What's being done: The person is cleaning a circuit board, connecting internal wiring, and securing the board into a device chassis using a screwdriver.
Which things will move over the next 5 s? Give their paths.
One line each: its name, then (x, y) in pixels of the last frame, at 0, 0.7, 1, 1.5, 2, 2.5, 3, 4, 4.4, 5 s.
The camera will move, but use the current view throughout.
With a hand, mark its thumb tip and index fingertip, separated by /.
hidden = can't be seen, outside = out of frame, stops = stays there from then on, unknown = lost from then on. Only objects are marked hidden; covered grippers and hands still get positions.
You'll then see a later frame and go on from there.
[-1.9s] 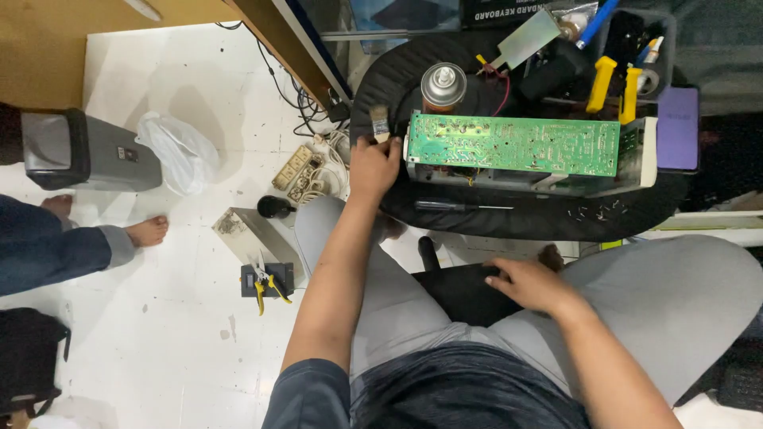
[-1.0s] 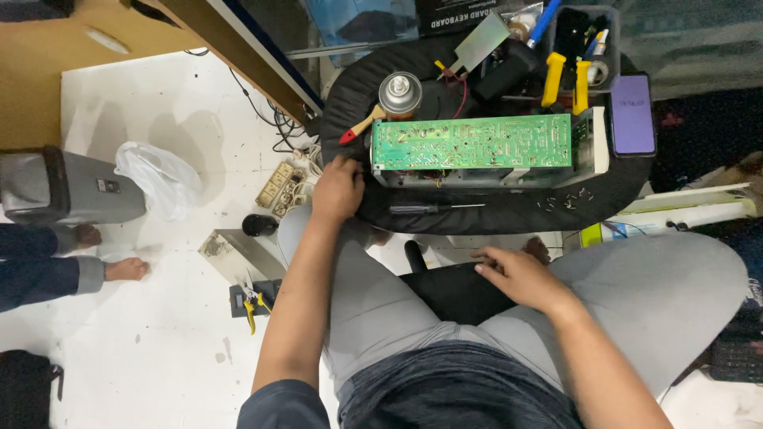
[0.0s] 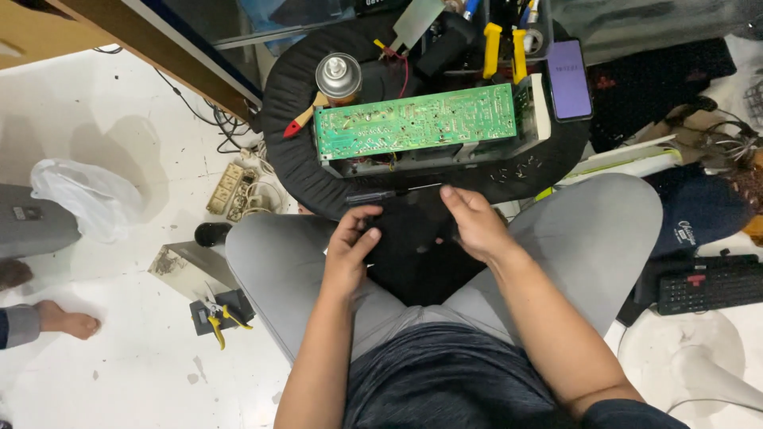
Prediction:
green circuit board on device chassis: (421, 124) (421, 124) (421, 124) (421, 124) (421, 124) (421, 123) (425, 121) (438, 123) stops
black cloth: (412, 226) (428, 241) (454, 229) (422, 233) (389, 178) (442, 108) (430, 70) (433, 89) (438, 86) (460, 81)
left hand: (379, 230)/(377, 210) (398, 227)/(427, 184) (447, 295)/(484, 245) (405, 234)/(397, 221) (392, 176)/(380, 159) (441, 127)/(448, 92) (443, 77)/(442, 57) (439, 96)/(452, 81) (448, 93)/(460, 79) (468, 93)/(466, 84)
right hand: (446, 190)/(431, 203) (437, 253)/(428, 242) (445, 217)/(440, 201) (439, 216)/(426, 208) (489, 153)/(510, 95) (477, 144)/(491, 82) (481, 142)/(493, 85) (479, 143)/(491, 85) (479, 142)/(493, 85) (479, 145)/(512, 64)

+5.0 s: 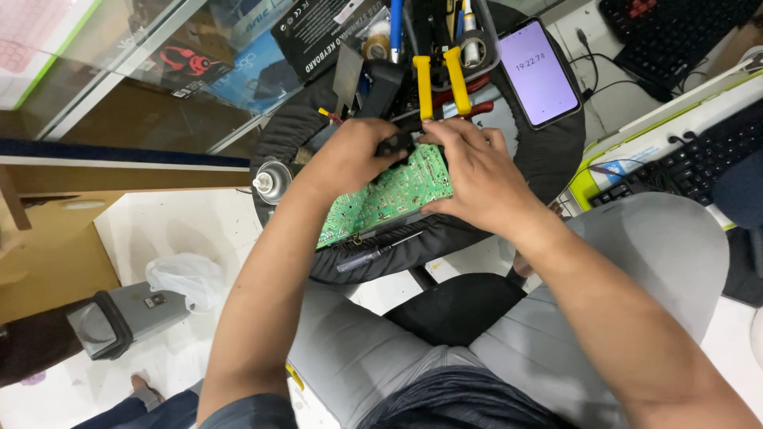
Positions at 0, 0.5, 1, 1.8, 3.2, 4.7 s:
green circuit board on device chassis: (384, 197) (382, 196) (378, 200) (371, 196) (363, 201) (363, 201)
black cloth: (391, 145) (386, 149) (367, 163) (329, 224) (362, 309) (443, 309)
left hand: (401, 155)/(400, 144) (399, 155)/(401, 144) (382, 168)/(386, 154) (335, 251)/(326, 213) (340, 302)/(332, 283) (420, 303)/(425, 297)
right hand: (426, 208)/(424, 126) (427, 209)/(426, 126) (428, 211)/(427, 128) (430, 206)/(425, 125) (413, 216)/(412, 169) (432, 273)/(451, 279)

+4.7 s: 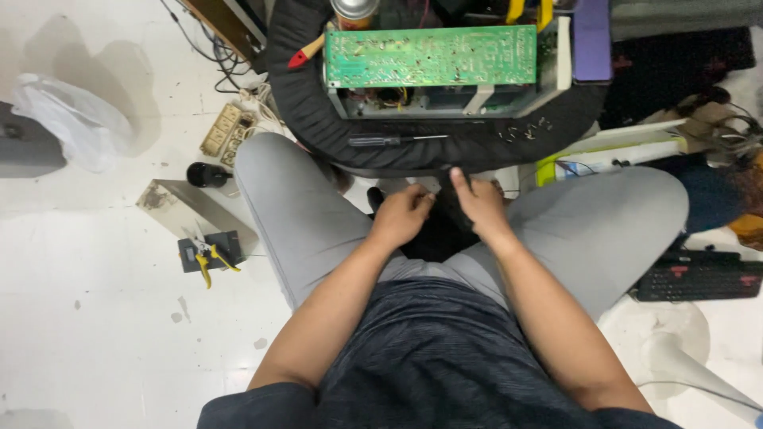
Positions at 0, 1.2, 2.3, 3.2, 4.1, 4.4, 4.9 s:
green circuit board on device chassis: (436, 62) (436, 62) (436, 62) (432, 67) (435, 80) (432, 81) (433, 69)
black cloth: (444, 212) (285, 120) (301, 70) stops
orange aerosol spray can: (354, 10) (354, 10) (354, 10) (354, 10) outside outside outside
left hand: (430, 196)/(428, 198) (300, 123)/(282, 124) (332, 81)/(322, 46) (332, 62)/(307, 23) outside outside outside
right hand: (457, 169)/(456, 190) (400, 230)/(392, 210) (562, 78)/(576, 45) (600, 58)/(584, 46) (571, 59)/(565, 47) (573, 54)/(564, 44) (606, 26)/(572, 35)

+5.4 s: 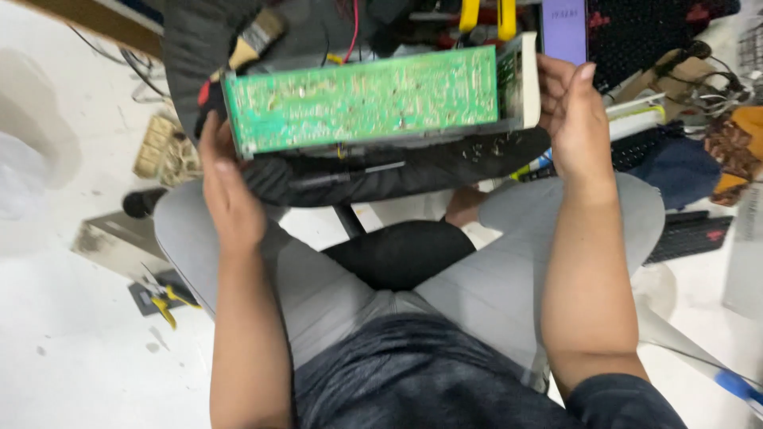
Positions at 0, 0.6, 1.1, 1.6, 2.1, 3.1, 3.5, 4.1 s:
green circuit board on device chassis: (371, 101) (363, 99) (361, 95) (360, 101) (358, 131) (366, 104) (389, 99) (401, 122)
small white wire connector: hidden hidden (444, 129) (459, 143) (469, 180) (472, 134) (475, 132) (444, 127)
left hand: (219, 161)/(212, 118) (241, 151)/(230, 116) (241, 160)/(230, 124) (247, 163)/(231, 125) (286, 213)/(244, 195) (442, 125)/(453, 60) (442, 130)/(464, 43) (365, 179)/(365, 142)
right hand: (591, 72)/(534, 58) (457, 153)/(452, 151) (445, 133)/(463, 117) (468, 139)/(464, 144) (487, 177)/(492, 167) (468, 146)/(468, 134) (479, 142)/(471, 133) (448, 136)/(433, 132)

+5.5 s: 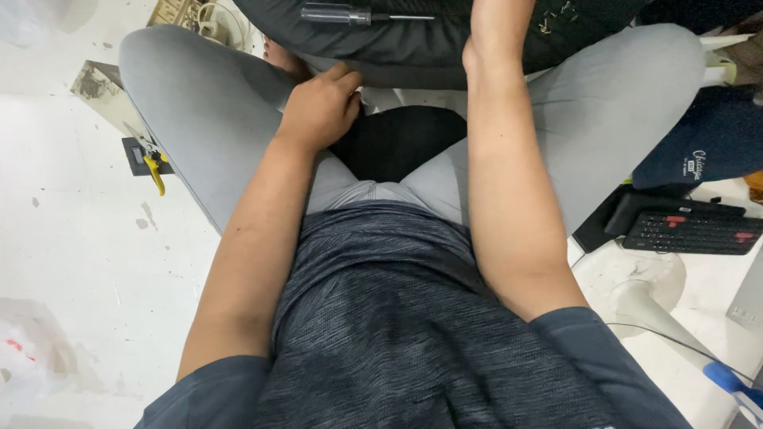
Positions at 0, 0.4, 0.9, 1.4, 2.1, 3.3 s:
left hand: (356, 97)/(354, 89) (357, 98)/(358, 85) outside/(446, 13) outside outside outside
right hand: (496, 76)/(495, 72) (516, 99)/(515, 99) (522, 109)/(520, 113) outside/(491, 7) outside outside

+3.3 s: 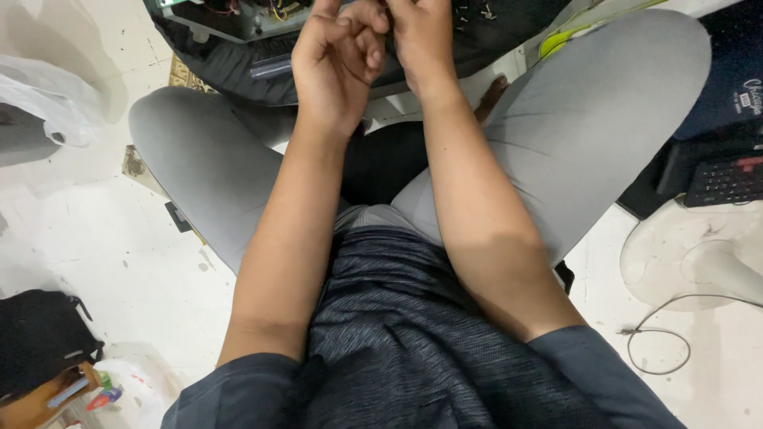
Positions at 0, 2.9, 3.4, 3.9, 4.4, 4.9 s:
green circuit board on device chassis: (250, 14) outside outside outside outside outside
left hand: (347, 31)/outside outside outside outside outside outside

